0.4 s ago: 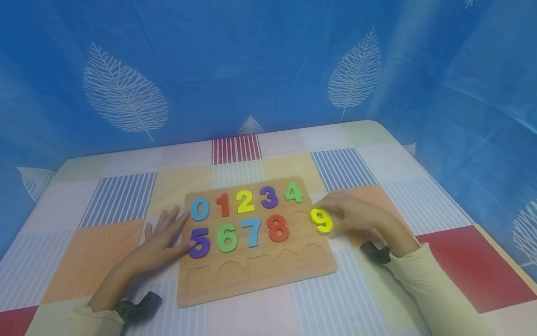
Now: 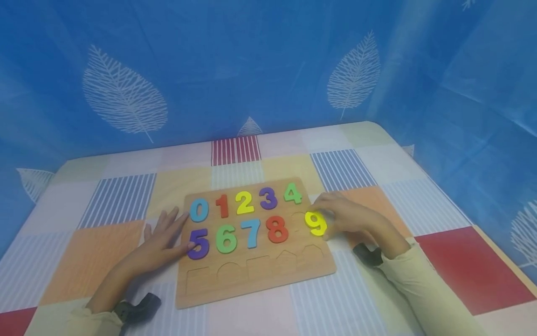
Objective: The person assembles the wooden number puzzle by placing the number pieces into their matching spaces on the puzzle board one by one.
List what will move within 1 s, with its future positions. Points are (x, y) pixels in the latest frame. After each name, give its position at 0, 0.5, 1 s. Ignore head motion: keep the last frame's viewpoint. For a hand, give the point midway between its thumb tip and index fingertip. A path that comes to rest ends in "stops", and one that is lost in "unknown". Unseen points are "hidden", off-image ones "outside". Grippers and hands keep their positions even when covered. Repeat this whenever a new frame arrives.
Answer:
yellow number 9 puzzle piece: (315, 223) (305, 226) (302, 226)
right hand: (318, 226) (307, 229) (304, 229)

